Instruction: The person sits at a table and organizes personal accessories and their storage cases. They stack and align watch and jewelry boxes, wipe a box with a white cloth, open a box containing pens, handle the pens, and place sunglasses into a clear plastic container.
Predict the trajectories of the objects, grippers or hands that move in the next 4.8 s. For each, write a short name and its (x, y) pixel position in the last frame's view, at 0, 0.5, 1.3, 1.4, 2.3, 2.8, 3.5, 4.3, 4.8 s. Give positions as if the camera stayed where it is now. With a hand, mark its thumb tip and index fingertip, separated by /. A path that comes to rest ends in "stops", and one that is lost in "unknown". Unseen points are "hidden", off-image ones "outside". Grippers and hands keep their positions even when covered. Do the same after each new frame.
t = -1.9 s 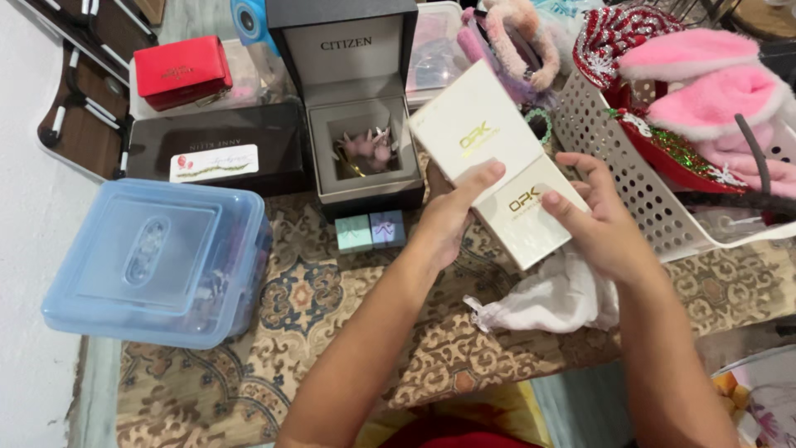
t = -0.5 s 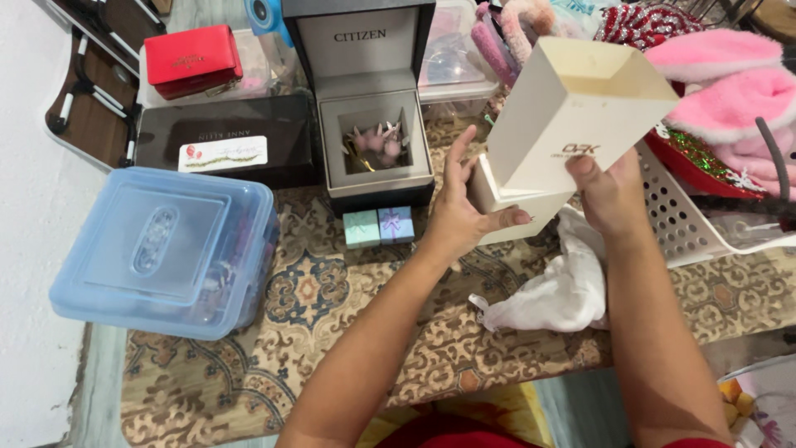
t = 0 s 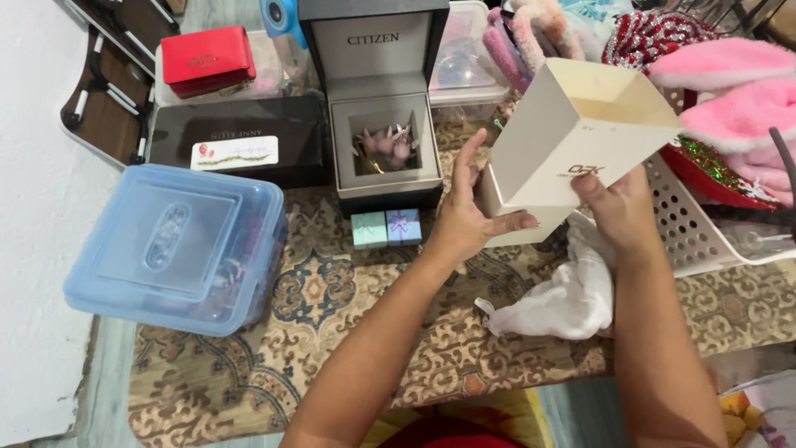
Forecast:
cream ORK cardboard sleeve: (582, 132) (571, 146) (562, 168) (552, 179) (509, 182) (487, 133) (467, 161) (466, 153) (458, 154)
cream ORK watch box: (522, 215) (524, 228) (522, 233) (545, 183) hidden hidden hidden hidden hidden
left hand: (537, 226)/(479, 128) (536, 231)/(490, 149) (518, 239)/(491, 161) (509, 247)/(484, 168) (494, 209)/(452, 160) (456, 202)/(448, 181) (466, 211)/(470, 186) (465, 197)/(466, 167) (349, 175)/(324, 149)
right hand: (582, 178)/(579, 137) (580, 188)/(572, 145) (544, 230)/(551, 164) (536, 238)/(540, 168) (528, 190)/(533, 148) (517, 122)/(494, 131) (521, 125)/(523, 113) (518, 152)/(517, 132) (458, 200)/(451, 160)

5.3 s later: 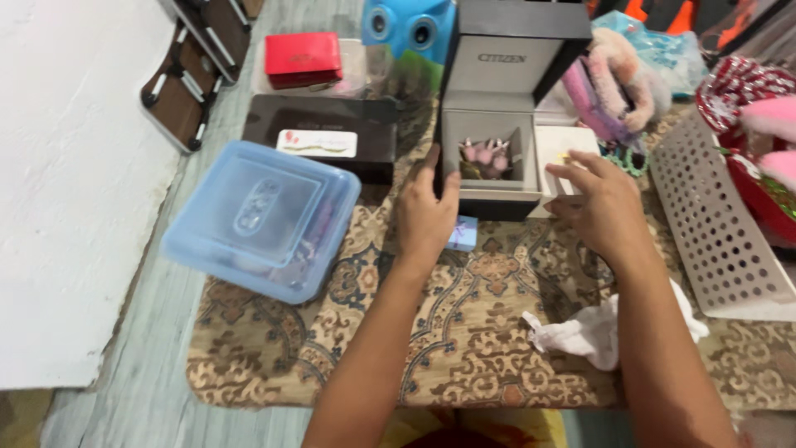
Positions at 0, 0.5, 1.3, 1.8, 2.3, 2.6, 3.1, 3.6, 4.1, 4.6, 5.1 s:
cream ORK cardboard sleeve: (566, 159) (577, 183) stops
black Citizen watch box: (493, 128) (484, 146) (484, 146) (484, 146) (484, 146) (484, 146) (484, 146) (484, 146) (484, 146) (504, 136) (507, 144)
dark Anne Klein box: (321, 134) (321, 134) (331, 150) (335, 156) (339, 152) (377, 134) (469, 222) (526, 307) (467, 297) stops
blue lidded plastic container: (262, 218) (262, 218) (259, 221) (263, 226) (264, 222) (277, 206) (302, 149) stops
left hand: (453, 176)/(433, 151) (424, 176)/(415, 170) (332, 265)/(315, 186) (300, 254)/(243, 199) (221, 247)/(159, 234) (235, 223)/(175, 213) (279, 185)/(243, 162) (448, 252)/(450, 223) (435, 204)/(441, 182) (483, 16)/outside (481, 89)/(469, 53)
right hand: (550, 205)/(551, 169) (445, 204)/(436, 179) (364, 178)/(408, 100) (361, 232)/(366, 132) (365, 224)/(387, 120) (421, 212)/(463, 94) (543, 304)/(566, 172) (607, 370)/(590, 248) (551, 350)/(527, 239) (624, 57)/(630, 34) (594, 100)/(595, 81)

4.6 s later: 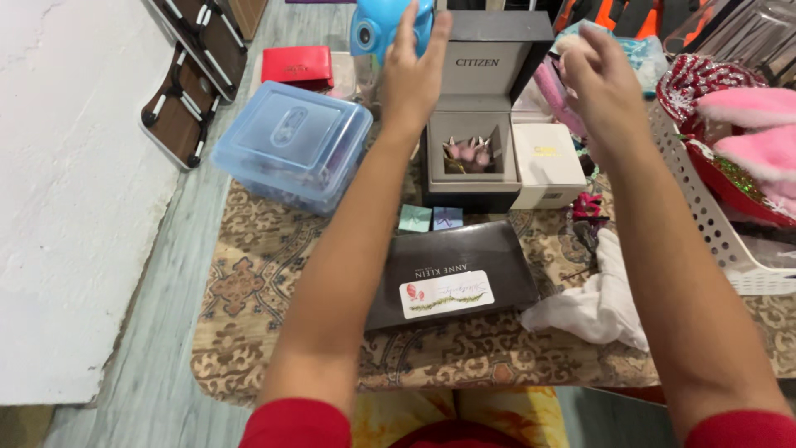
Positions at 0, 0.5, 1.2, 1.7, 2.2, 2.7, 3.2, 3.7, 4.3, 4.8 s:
cream ORK cardboard sleeve: (547, 163) (547, 163) (547, 163) (533, 163) (501, 155) (497, 153) (505, 154) stops
black Citizen watch box: (473, 127) (477, 134) (442, 143) (436, 145) (429, 147) (423, 146) (418, 135) stops
small lavender gift box with bow: (448, 218) (448, 218) (448, 218) (448, 218) (448, 218) (448, 218) (448, 218) (448, 218) (447, 218) (482, 198)
left hand: (445, 22)/(412, 2) (448, 85)/(436, 56) (404, 164)/(398, 136) (423, 178)/(402, 128) (412, 176)/(397, 133) (408, 177)/(391, 136) (374, 195)/(353, 173) (356, 199)/(327, 182) (402, 230)/(404, 202) (409, 229)/(411, 196)
right hand: (571, 51)/(576, 32) (549, 90)/(550, 75) (488, 170)/(492, 140) (533, 205)/(552, 137) (497, 193)/(520, 141) (502, 190)/(518, 145) (511, 196)/(530, 154) (523, 208)/(536, 206) (455, 214)/(468, 206) (489, 204)/(495, 189)

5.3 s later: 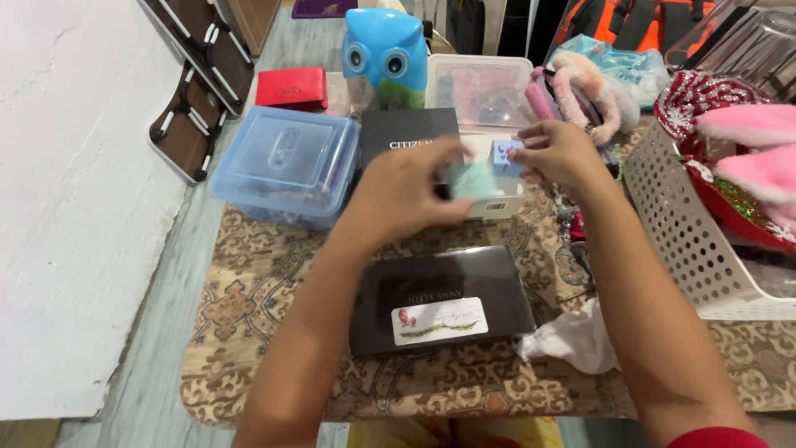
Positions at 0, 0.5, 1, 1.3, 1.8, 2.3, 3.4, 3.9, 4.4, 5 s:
dark Anne Klein box: (440, 301) (440, 301) (440, 301) (434, 298) (467, 274) (485, 264) stops
small mint green gift box: (473, 182) (476, 144) (471, 140) stops
small lavender gift box with bow: (507, 157) (502, 144) (497, 137) stops
white fabric cloth: (580, 336) (580, 336) (580, 336) (603, 337) (629, 284) stops
turquoise wet wipes pack: (622, 67) (622, 67) (622, 67) (622, 67) (622, 67) (622, 67) (591, 74) (593, 74) (592, 79) (606, 64)
left hand: (459, 207)/(460, 162) (470, 152)/(462, 112) (495, 174)/(494, 127) (479, 358)/(501, 252) (523, 321)/(552, 226) (498, 171)/(504, 169) (482, 141)/(493, 122) (488, 145)/(496, 129) (489, 148)/(498, 131) (492, 158)/(503, 137)
right hand: (510, 156)/(517, 140) (508, 140)/(513, 129) (539, 179)/(541, 171) (579, 339)/(551, 312) (634, 246)/(637, 235) (578, 62)/(592, 56) (610, 83)/(617, 80) (616, 87)/(621, 86) (605, 108)/(617, 96) (632, 27)/(663, 28)

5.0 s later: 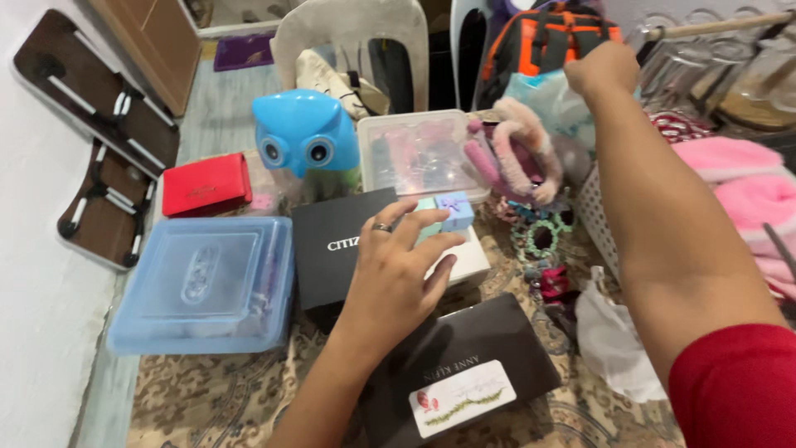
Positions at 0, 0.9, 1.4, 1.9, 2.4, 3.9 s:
turquoise wet wipes pack: (553, 102) (561, 103) (564, 93) (560, 217) stops
white wet wipe: hidden (586, 101) (626, 83) (543, 278) (429, 372) (518, 349)
left hand: (451, 262)/(460, 240) (543, 120)/(552, 93) (547, 71)/(546, 67) (463, 310)/(454, 250) outside/(335, 330) (394, 447)/(321, 328)
right hand: (573, 64)/(603, 61) (589, 113)/(596, 85) (654, 17)/(669, 3) (559, 247)/(558, 224) (358, 424)/(345, 373) (462, 363)/(456, 325)

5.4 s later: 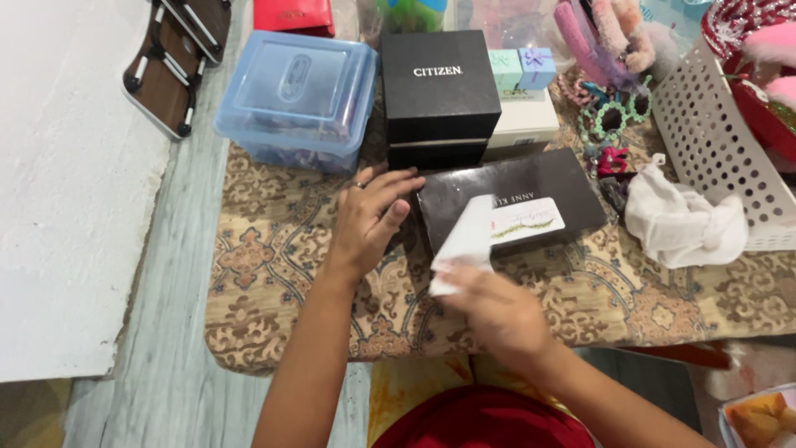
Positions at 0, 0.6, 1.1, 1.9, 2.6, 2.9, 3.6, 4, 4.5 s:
white wet wipe: (464, 243) (476, 186) (445, 175) (492, 226) (550, 205) (440, 233) (519, 201) (421, 178) (482, 219)
left hand: (408, 202)/(417, 180) (440, 267)/(409, 153) (437, 264)/(406, 149) (437, 272)/(414, 155) (433, 282)/(408, 159) (427, 271)/(419, 170) (439, 277)/(402, 152) (435, 272)/(401, 150) (431, 262)/(427, 173)
right hand: (460, 295)/(446, 286) (444, 226)/(436, 204) (439, 206)/(424, 180) (494, 264)/(477, 235) (528, 237)/(516, 221) (434, 300)/(408, 267) (509, 248)/(492, 235) (416, 212)/(404, 202) (482, 253)/(468, 237)

